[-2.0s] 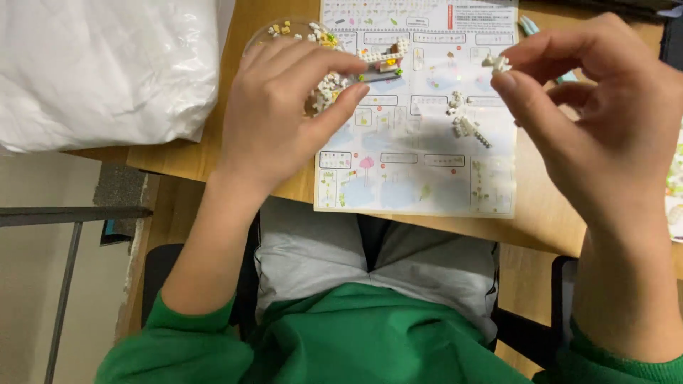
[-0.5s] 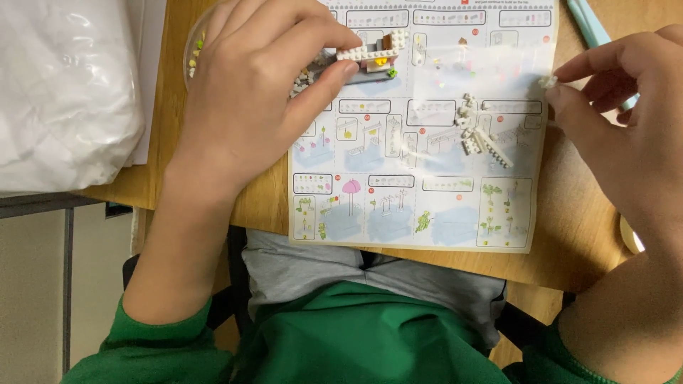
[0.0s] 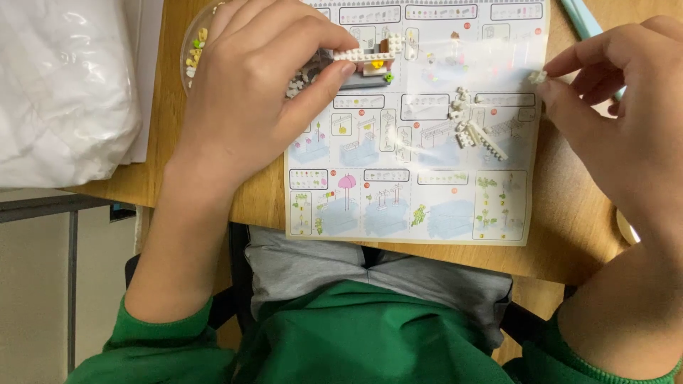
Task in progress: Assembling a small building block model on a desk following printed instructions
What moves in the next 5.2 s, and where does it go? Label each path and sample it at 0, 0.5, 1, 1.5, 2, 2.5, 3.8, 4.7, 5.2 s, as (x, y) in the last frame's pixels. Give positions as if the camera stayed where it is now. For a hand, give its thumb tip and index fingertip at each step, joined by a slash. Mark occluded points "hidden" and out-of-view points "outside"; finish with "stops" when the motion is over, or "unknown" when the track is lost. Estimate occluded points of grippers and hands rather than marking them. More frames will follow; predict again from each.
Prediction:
partly built block model with gray base: (367, 62) (368, 63) (371, 65) (385, 99) (402, 167) (403, 169) (392, 186) (392, 186) (390, 202)
small white block piece: (538, 78) (538, 76) (537, 80) (538, 67) (492, 75) (490, 74) (367, 229) (361, 243) (348, 211)
left hand: (349, 58)/(345, 51) (352, 71)/(345, 56) (350, 64)/(344, 56) (366, 102)/(363, 87) (382, 179)/(382, 150) (379, 183)/(377, 157) (367, 230)/(353, 225) (362, 245)/(356, 241) (348, 208)/(344, 210)
right hand: (551, 85)/(553, 78) (551, 81)/(552, 75) (545, 82)/(553, 74) (533, 78)/(556, 69) (491, 80)/(513, 75) (487, 83)/(510, 69) (382, 223)/(377, 213) (375, 247)/(376, 235) (414, 208)/(437, 136)

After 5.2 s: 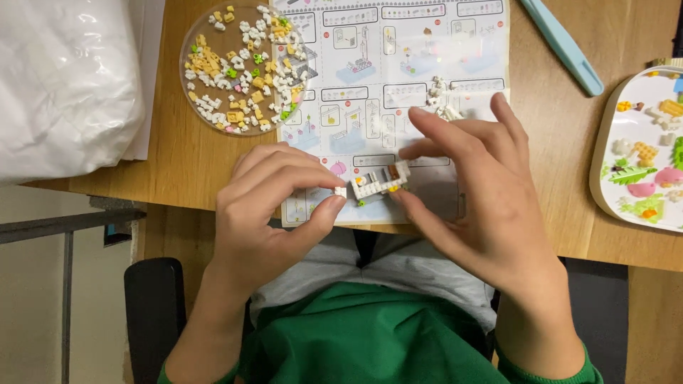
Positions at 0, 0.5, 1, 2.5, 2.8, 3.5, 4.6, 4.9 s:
partly built block model with gray base: (380, 183) (389, 196) (387, 192) (387, 191) (385, 192) (363, 198) (396, 209) (387, 208)
small white block piece: (340, 192) (333, 189) (351, 179) (361, 183) (359, 183) (356, 186) hidden hidden
left hand: (340, 189)/(337, 191) (332, 188)/(327, 185) (348, 186)/(351, 173) (353, 188)/(360, 181) (353, 187)/(360, 180) (350, 192)/(358, 175) (375, 239)/(374, 195) (366, 237)/(367, 198)
right hand: (402, 189)/(418, 117) (388, 214)/(414, 177) (393, 206)/(408, 172) (390, 212)/(413, 155) (373, 205)/(373, 184) (381, 186)/(366, 186) (419, 206)/(410, 177) (411, 210)/(404, 177)

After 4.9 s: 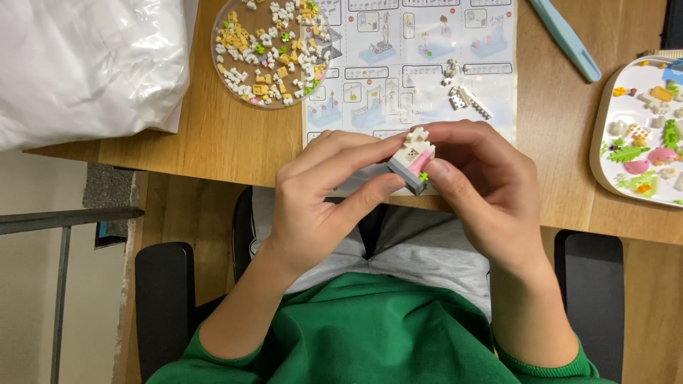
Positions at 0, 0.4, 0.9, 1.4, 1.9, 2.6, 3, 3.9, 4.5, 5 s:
partly built block model with gray base: (412, 161) (413, 178) (398, 185) (396, 190) (479, 140) (461, 153) (454, 153) stops
left hand: (395, 180)/(397, 145) (400, 197)/(398, 156) (386, 200)/(388, 165) (375, 196)/(388, 169) (362, 168)/(371, 154) (397, 155)/(406, 139) (398, 149)/(403, 138) (393, 153)/(410, 131) (394, 155)/(414, 137) (395, 152)/(415, 137)
right hand: (434, 163)/(426, 135) (424, 176)/(420, 152) (430, 181)/(409, 158) (411, 189)/(411, 157) (492, 137)/(503, 115) (479, 146)/(496, 94) (461, 149)/(479, 100) (464, 145)/(472, 105) (461, 149)/(469, 108) (459, 148)/(469, 108)

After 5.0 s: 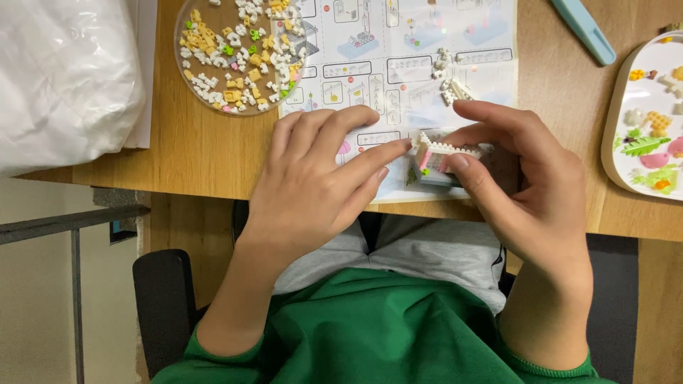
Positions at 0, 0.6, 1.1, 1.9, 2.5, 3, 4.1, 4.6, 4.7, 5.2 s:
left hand: (381, 161)/(402, 144) (380, 164)/(405, 141) (380, 162)/(405, 143) (381, 163)/(406, 143) (380, 165)/(405, 143) (382, 165)/(405, 143) (382, 164)/(404, 145) (315, 315)/(350, 330) unknown
right hand: (452, 155)/(462, 109) (462, 153)/(469, 106) (478, 149)/(485, 104) (472, 154)/(485, 108) (466, 161)/(479, 115) (466, 161)/(474, 119) stops

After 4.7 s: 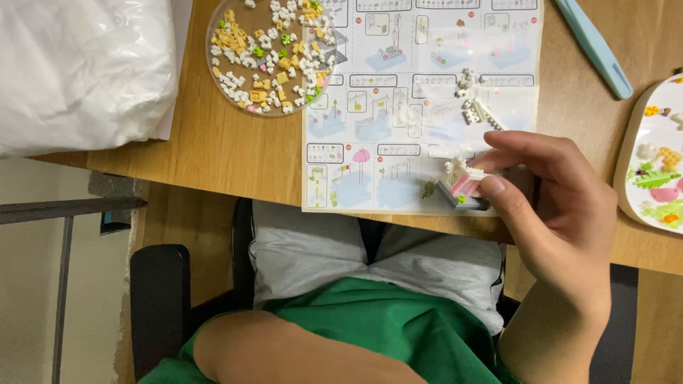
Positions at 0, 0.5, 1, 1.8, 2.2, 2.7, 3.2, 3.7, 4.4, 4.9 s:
partly built block model with gray base: (463, 183) (464, 181) (475, 181) (468, 177) (467, 176) (468, 176) (470, 179) (471, 180) (498, 180) (491, 170)
right hand: (487, 177)/(497, 140) (490, 176)/(499, 139) (495, 176)/(512, 138) (485, 176)/(503, 137) (485, 175)/(502, 138) (488, 174)/(501, 137) (489, 177)/(501, 139) (488, 178)/(501, 139) (520, 171)/(530, 138) (507, 168)/(528, 134)

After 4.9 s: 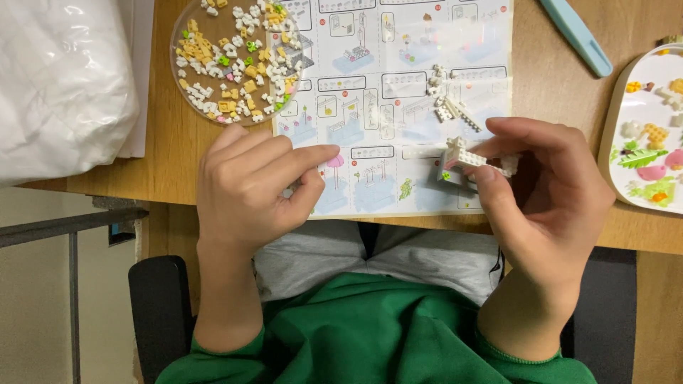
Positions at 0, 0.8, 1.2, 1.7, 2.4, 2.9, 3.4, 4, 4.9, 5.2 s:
partly built block model with gray base: (465, 166) (460, 162) (459, 163) (454, 159) stops
right hand: (481, 163)/(500, 126) (472, 162)/(495, 126) (477, 160)/(495, 125) (466, 161)/(495, 124) stops

